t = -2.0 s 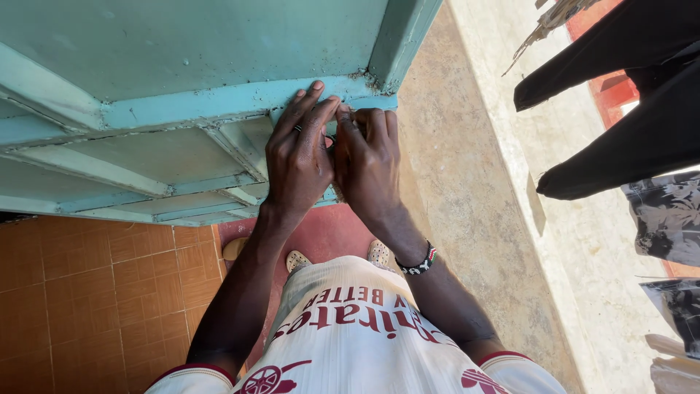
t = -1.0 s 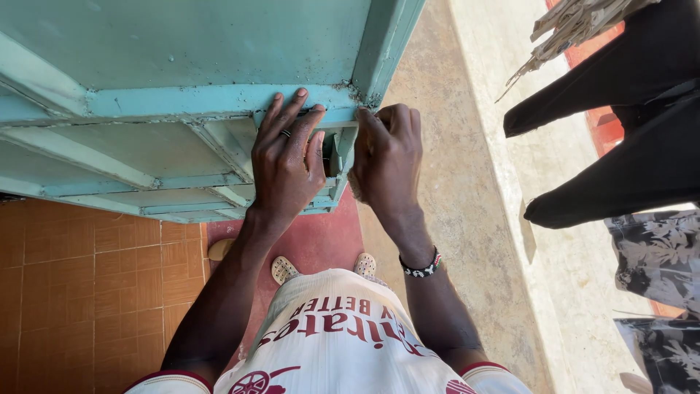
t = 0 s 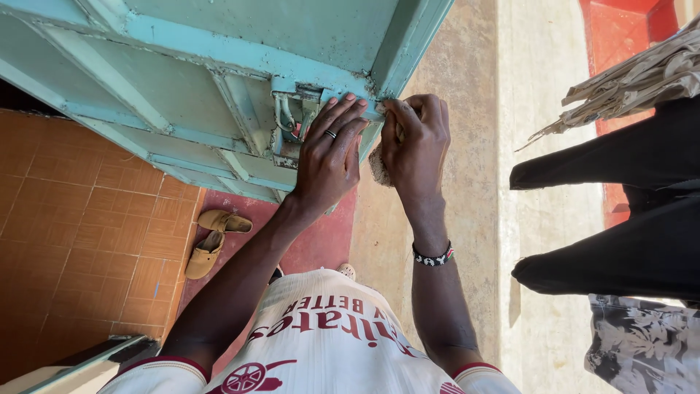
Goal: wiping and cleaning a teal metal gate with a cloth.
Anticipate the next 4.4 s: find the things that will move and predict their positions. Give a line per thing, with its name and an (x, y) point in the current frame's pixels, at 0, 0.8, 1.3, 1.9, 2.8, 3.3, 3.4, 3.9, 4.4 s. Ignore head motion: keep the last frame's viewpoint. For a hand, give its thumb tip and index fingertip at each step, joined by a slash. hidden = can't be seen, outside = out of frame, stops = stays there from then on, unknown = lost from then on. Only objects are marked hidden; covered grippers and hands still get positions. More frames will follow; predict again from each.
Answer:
grey-beige cloth: (384, 156) (384, 161) (388, 156) (385, 135) (378, 126) (387, 134) (394, 132) (387, 156) (347, 159)
left hand: (356, 133)/(362, 119) (357, 128)/(363, 118) (355, 130)/(362, 121) (352, 133)/(360, 125) (352, 135)/(357, 124) (352, 134)/(355, 135) (352, 134)/(354, 137) (350, 136)/(353, 137) (337, 129)/(347, 121)
right hand: (391, 115)/(390, 103) (389, 110)/(391, 104) (392, 105)/(396, 102) (377, 106)/(395, 100) (377, 111)/(382, 101) (388, 112)/(394, 111) (396, 112)/(402, 114) (395, 128)/(403, 119) (355, 137)/(363, 120)

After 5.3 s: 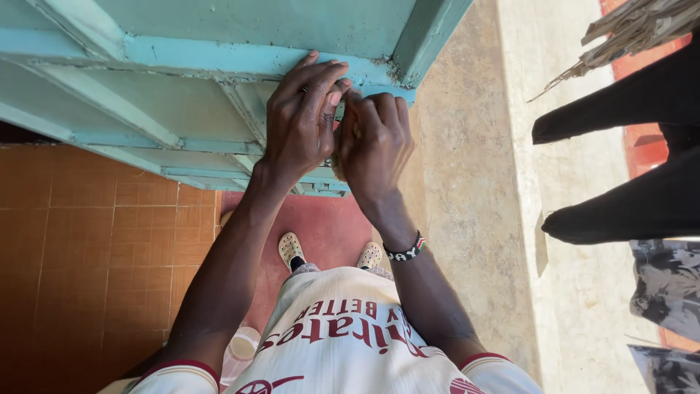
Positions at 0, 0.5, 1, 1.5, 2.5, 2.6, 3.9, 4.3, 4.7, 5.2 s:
grey-beige cloth: (339, 148) (359, 137) (368, 135) (341, 122) (374, 134) (391, 138) (373, 131) (362, 138) (355, 141) (380, 143)
left hand: (335, 87)/(344, 65) (346, 100)/(364, 83) (339, 91)/(356, 79) stops
right hand: (354, 111)/(354, 94) (373, 122)/(381, 114) (380, 116)/(385, 117) (352, 115)/(358, 109) (382, 114)/(389, 103) (395, 114)/(402, 105) (385, 114)/(391, 112) (399, 114)/(393, 107) (389, 115)/(381, 102) (408, 117)/(402, 102)

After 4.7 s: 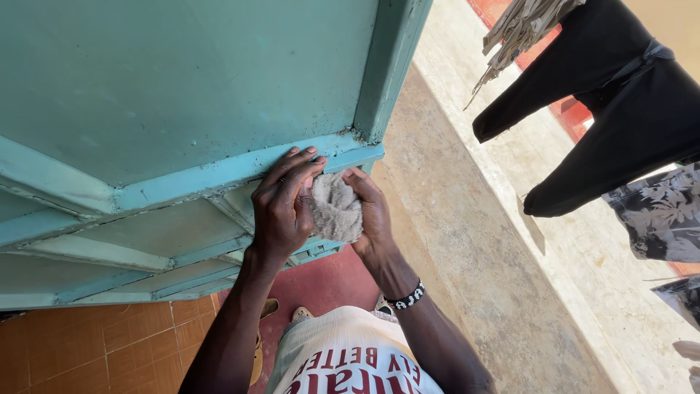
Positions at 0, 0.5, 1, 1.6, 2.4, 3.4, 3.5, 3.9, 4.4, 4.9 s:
grey-beige cloth: (335, 206) (357, 199) (361, 202) (339, 213) (359, 209) (361, 194) (350, 197) (341, 203) (356, 193) (388, 134)
left hand: (305, 177)/(320, 161) (307, 176)/(321, 161) (306, 176)/(321, 163) (308, 172)/(322, 156) (320, 181)/(335, 169) (324, 178)/(338, 165) (324, 177)/(337, 165) (315, 176)/(328, 161) (329, 182)/(335, 163) (334, 175)/(336, 162)
right hand: (354, 173)/(344, 166) (371, 169)/(361, 159) (375, 171)/(364, 161) (348, 178)/(337, 170) (371, 173)/(357, 164) (381, 175)/(367, 167) (369, 178)/(356, 169) (349, 184)/(339, 171) (362, 175)/(349, 161) (387, 115)/(394, 99)

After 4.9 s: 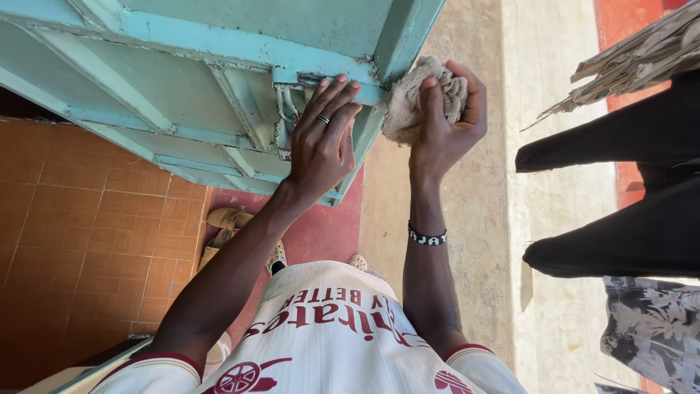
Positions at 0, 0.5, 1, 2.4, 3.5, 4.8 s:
grey-beige cloth: (421, 101) (406, 82) (408, 62) (341, 88) (347, 110) (365, 125)
left hand: (349, 117)/(356, 104) (347, 111)/(355, 102) (350, 114)/(359, 106) (303, 106)/(303, 92) (293, 126)/(284, 97) (294, 132)/(283, 104)
right hand: (430, 79)/(447, 65) (409, 62)/(423, 51) (412, 35)/(425, 37) (341, 117)/(339, 90) (348, 128)/(341, 91) (364, 133)/(356, 107)

